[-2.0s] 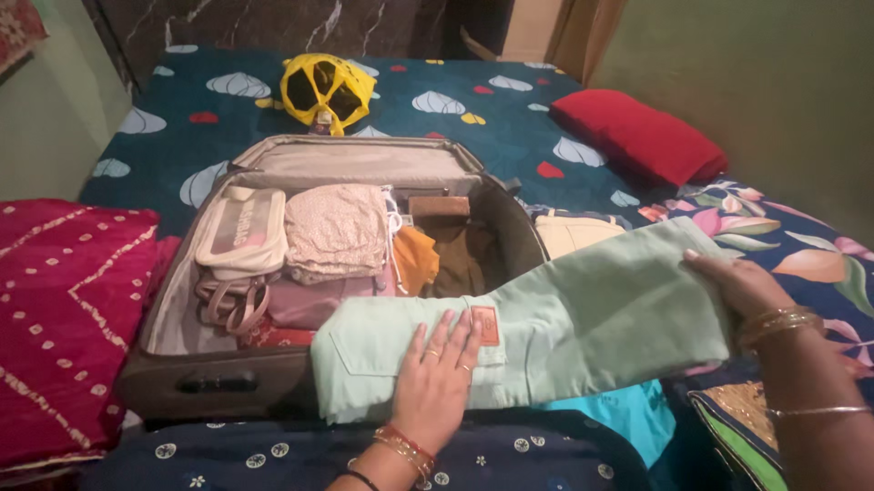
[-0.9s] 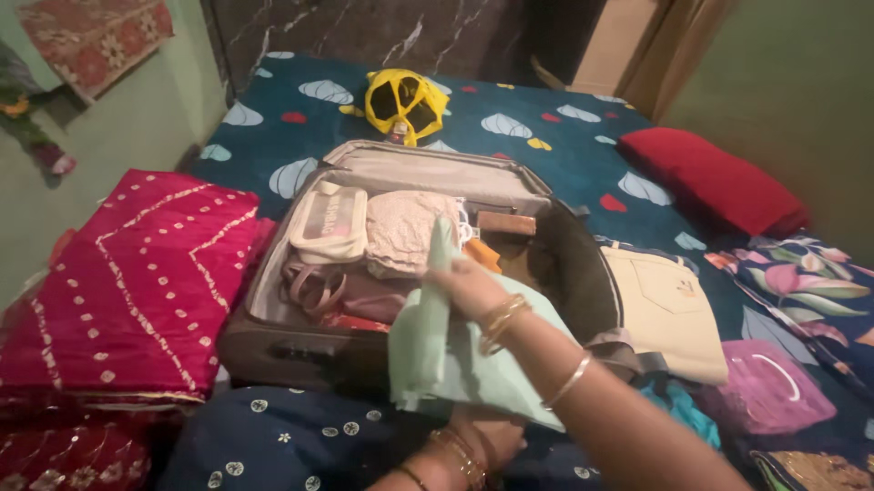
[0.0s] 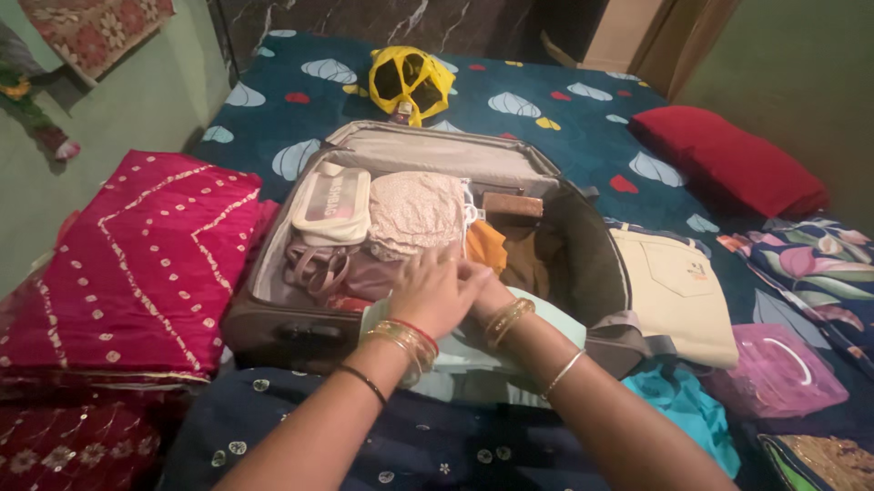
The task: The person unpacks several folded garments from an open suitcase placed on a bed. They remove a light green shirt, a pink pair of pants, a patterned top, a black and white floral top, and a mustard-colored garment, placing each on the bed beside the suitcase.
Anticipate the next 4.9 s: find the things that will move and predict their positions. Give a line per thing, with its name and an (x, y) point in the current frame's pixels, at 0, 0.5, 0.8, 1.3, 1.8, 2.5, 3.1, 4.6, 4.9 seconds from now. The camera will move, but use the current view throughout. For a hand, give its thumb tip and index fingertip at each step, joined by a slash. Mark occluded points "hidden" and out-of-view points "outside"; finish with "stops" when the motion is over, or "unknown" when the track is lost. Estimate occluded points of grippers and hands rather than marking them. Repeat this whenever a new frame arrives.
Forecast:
light green pants: (471, 355) (471, 355) (479, 355) (482, 356) (478, 352) (477, 352) (480, 350) (482, 356) (488, 310)
left hand: (488, 271)/(456, 239) (488, 312)/(461, 289) (507, 348)/(463, 289) (464, 350)/(474, 298) (480, 367)/(493, 323) (482, 365)/(494, 330) (485, 379)/(502, 338) (433, 295)/(419, 279) (436, 284)/(406, 238)
right hand: (440, 281)/(433, 276) (461, 308)/(454, 299) (464, 303)/(460, 299) (475, 304)/(467, 297) (477, 304)/(471, 301) (478, 312)/(469, 302) (496, 333)/(480, 304) (563, 324)/(539, 325) (562, 319)/(556, 281)

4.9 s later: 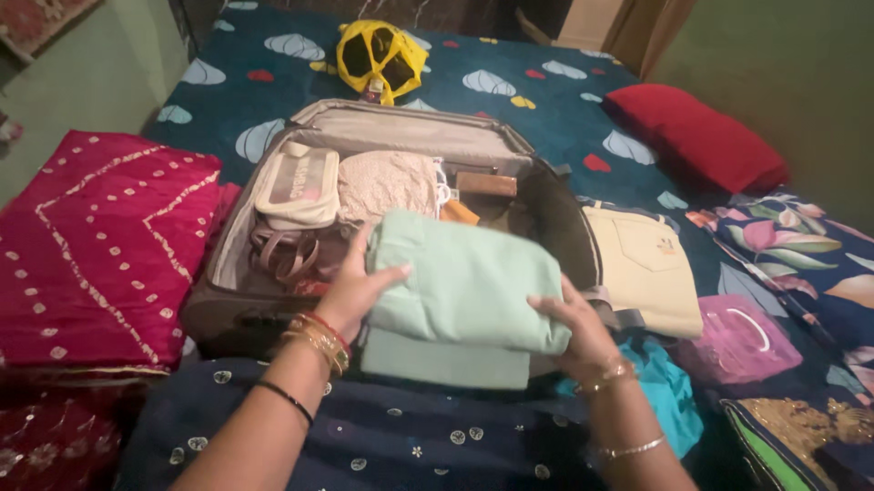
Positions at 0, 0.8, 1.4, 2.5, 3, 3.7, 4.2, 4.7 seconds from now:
light green pants: (462, 296) (396, 193) (392, 202) (398, 216) (419, 200) (398, 251) (382, 288) (482, 256)
left hand: (407, 271)/(376, 225) (354, 214)/(319, 198) (341, 201)/(328, 205) (354, 212)/(336, 237) (380, 206)/(384, 204) (381, 260)/(420, 248) (354, 256)/(400, 243) (368, 207)/(395, 207)
right hand: (534, 302)/(529, 265) (407, 254)/(408, 207) (398, 267)/(393, 262) (440, 239)/(444, 263) (528, 205)/(474, 211) (491, 255)/(465, 239) (492, 277)/(476, 263) (568, 255)/(560, 236)

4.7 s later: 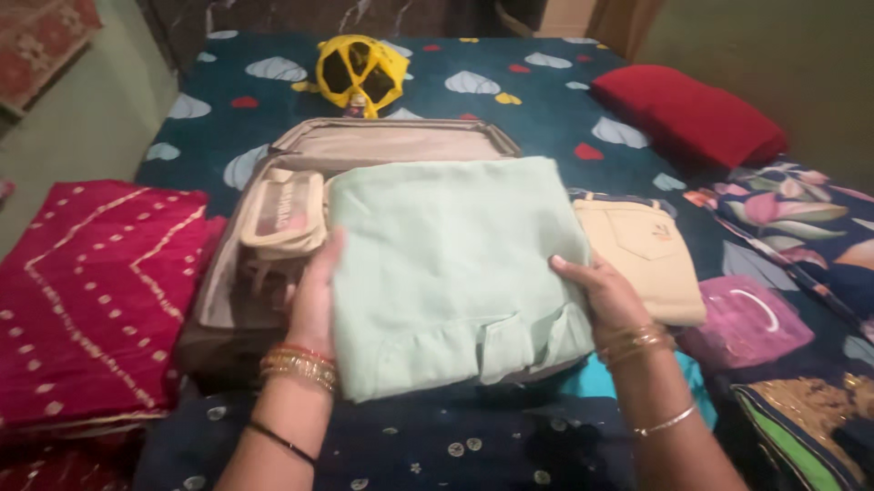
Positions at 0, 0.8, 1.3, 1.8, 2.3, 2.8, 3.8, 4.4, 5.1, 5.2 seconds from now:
light green pants: (457, 276) (722, 210) (729, 177) (700, 221) (637, 232) (637, 239) (642, 257) stops
left hand: (340, 234)/(371, 229) (607, 248)/(588, 231) (618, 287)/(602, 231) (616, 309)/(592, 240) (614, 308)/(592, 240) (612, 304)/(591, 242) (558, 307)/(537, 269) (390, 310)/(359, 269) (380, 298)/(359, 268) (380, 300)/(361, 269)
right hand: (553, 262)/(545, 241) (806, 194)/(812, 170) (803, 151)/(789, 124) (720, 160)/(704, 137) (620, 242)/(634, 213) (608, 266)/(627, 240) (557, 258)/(570, 246) (530, 289)/(541, 250) (426, 294)/(431, 290) (427, 288)/(435, 280)

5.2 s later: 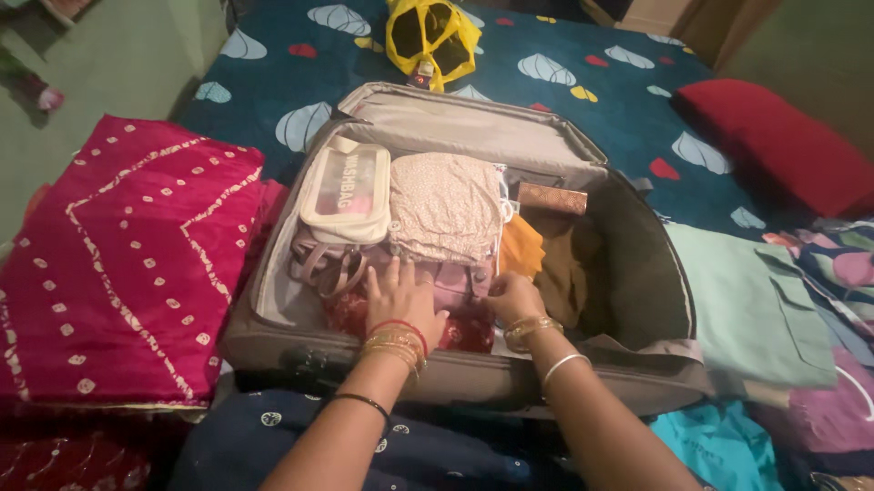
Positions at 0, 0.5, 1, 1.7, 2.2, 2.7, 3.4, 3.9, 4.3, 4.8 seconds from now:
pink cargo pants: (440, 284) (455, 247) (468, 284) (516, 265) (617, 61) (513, 317) (444, 275) (559, 248) (581, 289) (585, 268)
left hand: (445, 316)/(425, 274) (445, 299)/(416, 243) (450, 262)/(409, 227) (407, 149)/(386, 141) outside (389, 132)/(352, 82) (437, 336)/(470, 307) (514, 86)/(520, 46) (777, 56)/(829, 12) (742, 50)/outside
right hand: (486, 301)/(495, 292) (503, 208)/(505, 209) (477, 296)/(453, 275) (594, 235)/(600, 224) outside (772, 227)/(752, 182) (645, 336)/(636, 316) (862, 175)/(848, 137) outside (859, 93)/(810, 15)

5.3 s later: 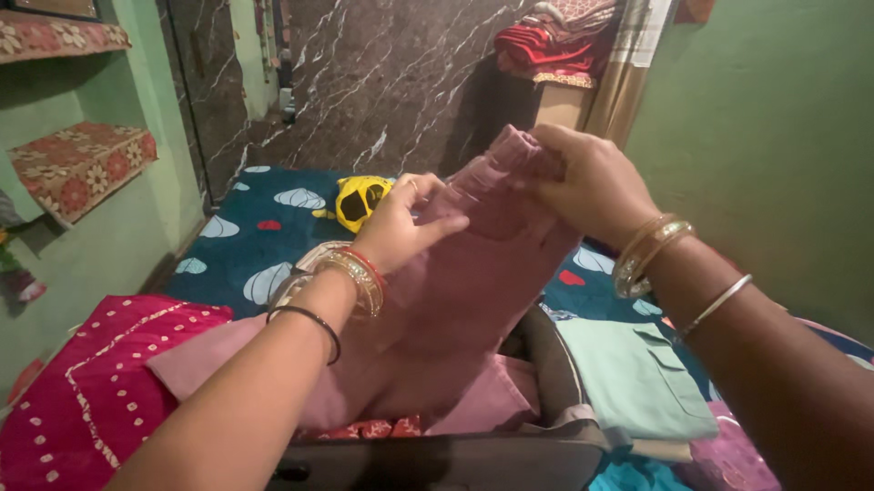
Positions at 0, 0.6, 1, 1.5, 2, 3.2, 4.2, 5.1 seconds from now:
pink cargo pants: (430, 321) (438, 232) (430, 207) (375, 204) (467, 160) (394, 384) (365, 371) (363, 378)
left hand: (465, 224)/(450, 195) (484, 32)/(441, 33) outside unknown
right hand: (520, 184)/(528, 139) (504, 233)/(521, 205) (464, 250)/(480, 216) (464, 278)/(459, 266) (632, 119)/(629, 113) (630, 414)/(636, 421) (604, 388)/(591, 363) (592, 368)/(589, 387)

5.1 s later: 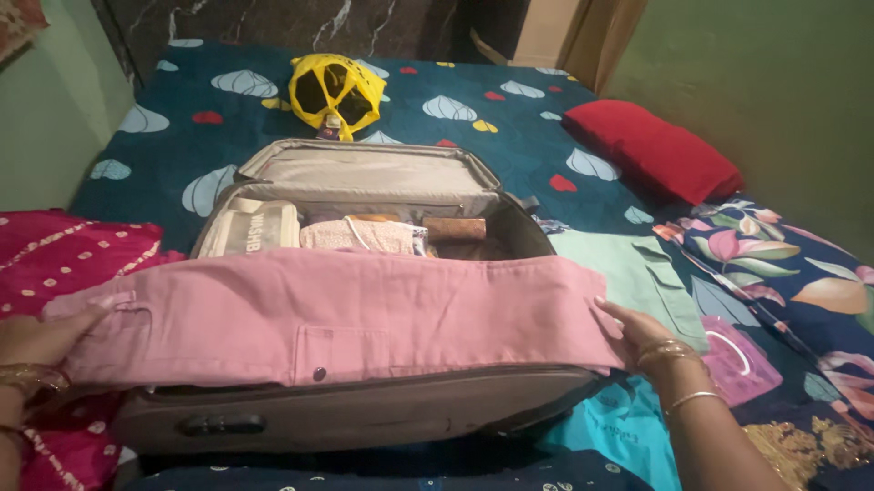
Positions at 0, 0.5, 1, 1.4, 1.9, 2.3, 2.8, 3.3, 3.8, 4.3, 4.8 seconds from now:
pink cargo pants: (341, 321) (345, 314) (359, 351) (359, 359) (350, 358) (348, 360) (331, 352) (336, 359) (335, 360) (338, 364) (342, 356)
left hand: (106, 301)/(82, 338) (63, 266)/(36, 297) (42, 309)/(15, 322) (98, 320)/(18, 299) (270, 332)/(227, 290) (296, 332)/(276, 308) (532, 301)/(516, 273) (510, 299)/(499, 291) (517, 305)/(499, 294) (515, 300)/(500, 286) (602, 383)/(581, 318)
right hand: (600, 302)/(594, 321) (648, 249)/(644, 244) (680, 333)/(677, 317) (629, 317)/(659, 297) (541, 328)/(574, 286) (614, 334)/(619, 329) (668, 353)/(643, 349) (687, 380)/(628, 349) (664, 367)/(611, 345) (655, 364)/(627, 343) (676, 359)/(644, 334)

